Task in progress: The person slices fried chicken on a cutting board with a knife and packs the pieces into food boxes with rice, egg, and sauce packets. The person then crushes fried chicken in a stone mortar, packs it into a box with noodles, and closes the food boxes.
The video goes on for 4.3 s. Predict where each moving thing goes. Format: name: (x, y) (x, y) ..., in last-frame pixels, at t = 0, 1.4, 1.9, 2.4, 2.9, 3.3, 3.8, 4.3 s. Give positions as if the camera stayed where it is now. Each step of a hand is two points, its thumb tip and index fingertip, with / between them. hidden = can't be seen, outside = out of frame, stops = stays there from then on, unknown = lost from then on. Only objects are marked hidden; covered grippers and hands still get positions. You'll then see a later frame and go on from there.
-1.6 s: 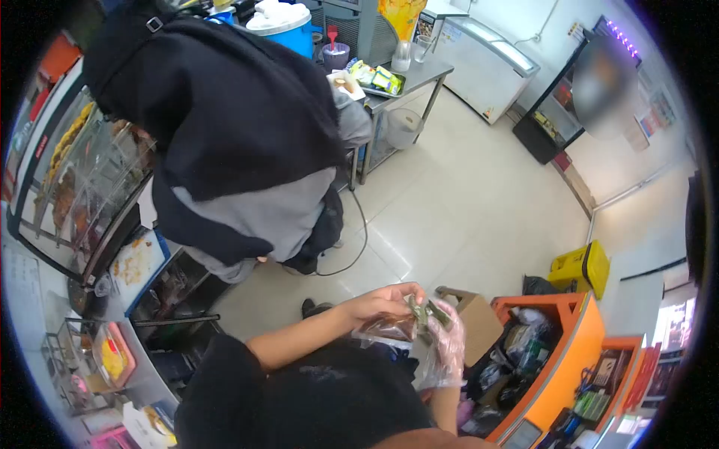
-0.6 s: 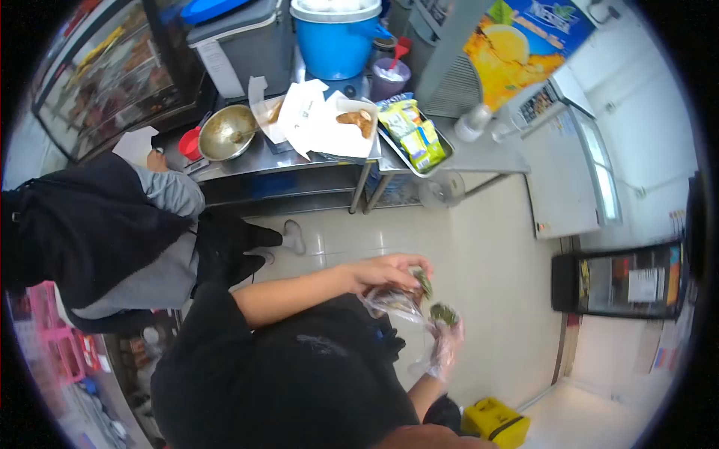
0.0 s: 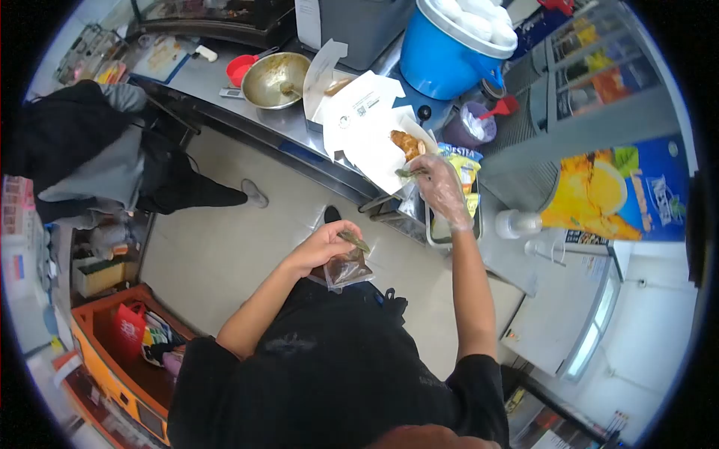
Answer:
green sauce packet: (409, 173) (396, 177) (395, 178) (394, 178) (394, 178) (394, 178) (390, 180) hidden
green sauce packet: (353, 239) (369, 149) (392, 134) (423, 94) (357, 103) (314, 112) stops
clear packet of brown sauce: (346, 267) (362, 177) (378, 171) (346, 154) (369, 194) (357, 193) (343, 188) (347, 189)
left hand: (354, 246)/(360, 238) (366, 149)/(369, 141) (387, 135)/(392, 126) (342, 128)/(325, 111) (360, 160)/(363, 141) (348, 156)/(345, 141) (341, 159)/(332, 148) (337, 164)/(330, 156)
right hand: (419, 179)/(413, 169) (409, 167)/(400, 155) (407, 132)/(389, 127) (428, 91)/(419, 83) (319, 97)/(317, 98) (354, 73)/(349, 79) (399, 174)/(392, 165) (369, 149)/(365, 148)

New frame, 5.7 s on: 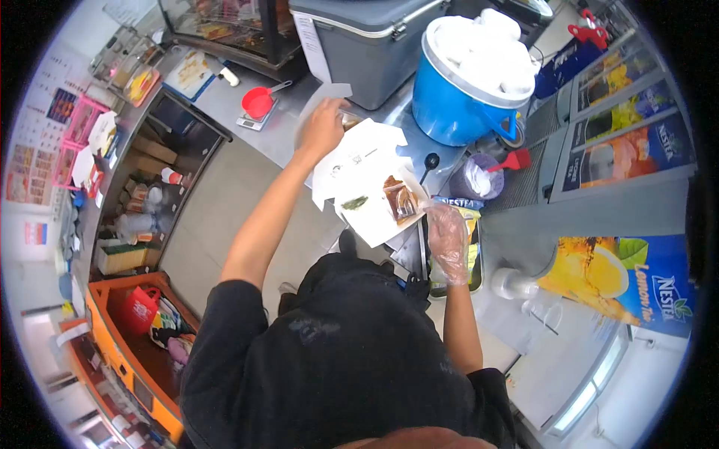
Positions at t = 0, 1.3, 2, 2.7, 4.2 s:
round blue bucket lid: hidden outside (500, 32) (511, 46) hidden
left hand: (345, 119)/(346, 109) outside (462, 3)/(457, 8) (474, 28)/(446, 11) (208, 281)/(209, 283)
right hand: (433, 222)/(428, 209) (458, 255)/(467, 233) (495, 248)/(515, 232) (470, 261)/(474, 248) (64, 261)/(49, 267)

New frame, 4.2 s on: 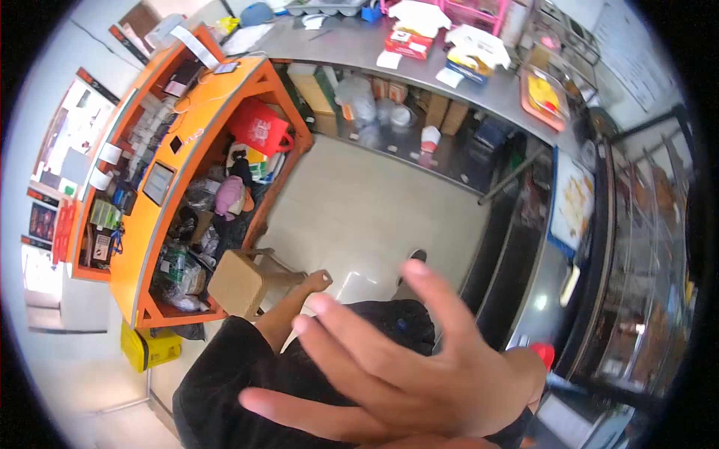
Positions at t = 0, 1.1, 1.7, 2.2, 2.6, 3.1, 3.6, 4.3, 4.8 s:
sliding glass door of food warmer: (635, 208) (635, 208) (635, 208) (635, 208) (635, 208) (635, 208) (635, 208) (635, 208) (653, 213)
left hand: (332, 282)/(329, 279) (392, 84)/(392, 90) (507, 116)/(506, 122) (562, 119)/(563, 113) (548, 103)/(547, 103) (524, 101)/(527, 101) (526, 93)/(533, 102) (603, 153)/(603, 156) (656, 159)/(654, 144)
right hand: (324, 401)/(263, 385) (433, 106)/(436, 105) (586, 152)/(588, 149) (580, 118)/(582, 125) (556, 108)/(552, 111) (530, 73)/(518, 81) (519, 40)/(511, 39) (607, 114)/(591, 105) (626, 180)/(620, 182)

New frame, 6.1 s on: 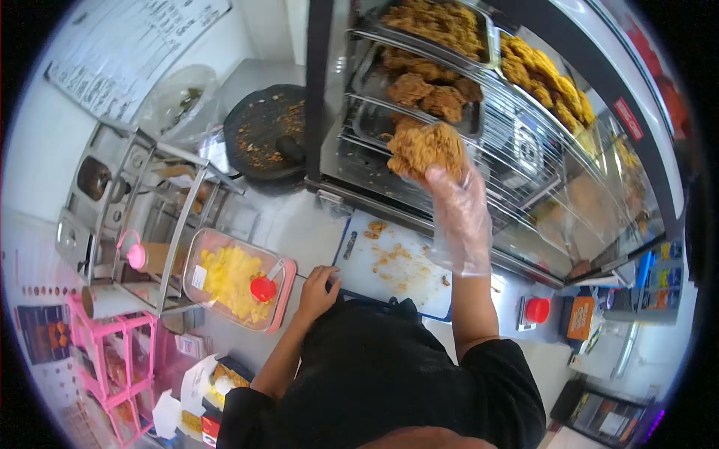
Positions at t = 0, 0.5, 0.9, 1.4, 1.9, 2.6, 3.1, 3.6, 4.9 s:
piece of fried chicken: (427, 152) (241, 136) (233, 148) (233, 148) (233, 148) (233, 148) (233, 148) (233, 148) (259, 150)
dark stone pestle: (289, 148) (280, 146) (273, 144) (262, 89) (270, 132) (266, 124) (258, 75) (252, 124) (283, 131)
right hand: (429, 165)/(429, 129) (245, 147)/(250, 126) (267, 156)/(269, 133) (244, 113)/(251, 99) (251, 101)/(255, 91) (244, 112)/(251, 106) (235, 114)/(242, 100) (224, 123)/(235, 120) (267, 150)/(269, 145)

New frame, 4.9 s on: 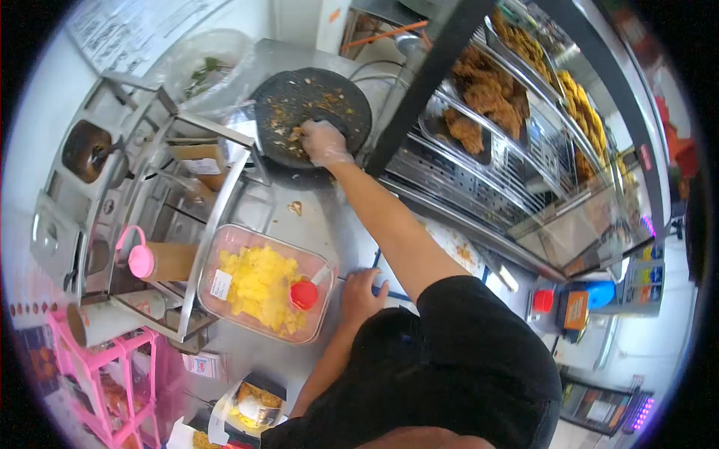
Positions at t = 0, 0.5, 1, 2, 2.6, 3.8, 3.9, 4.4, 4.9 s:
piece of fried chicken: (300, 136) (362, 183) (385, 343) (206, 433) stops
left hand: (386, 283)/(379, 273) (383, 284)/(377, 277) (388, 383)/(382, 375) outside (302, 428)/(297, 430) outside outside outside (405, 288)/(364, 257)
right hand: (306, 137)/(307, 132) (354, 169)/(350, 157) (370, 348)/(362, 328) outside/(196, 448) (223, 314)/(213, 305) outside outside outside/(216, 444) (424, 347)/(427, 315)

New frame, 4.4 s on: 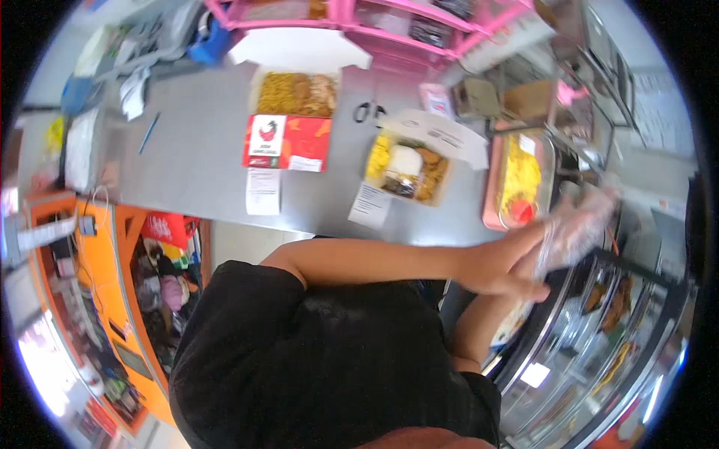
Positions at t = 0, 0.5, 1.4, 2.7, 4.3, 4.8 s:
piece of fried chicken: (321, 94) (321, 94) (321, 94) (321, 94) (321, 94) (308, 104)
white paper box of noodles: (295, 92) (295, 92) (295, 92) (295, 92) hidden (279, 109)
sliding glass door of food warmer: (550, 401) (550, 401) (584, 359) hidden hidden hidden
left hand: (538, 296)/(558, 218) (561, 286)/(560, 254) (509, 299)/(513, 287) (237, 198)/(232, 190) unknown
right hand: (561, 197)/(572, 180) (543, 313)/(557, 305) (600, 324)/(606, 326) (331, 171)/(333, 166) unknown

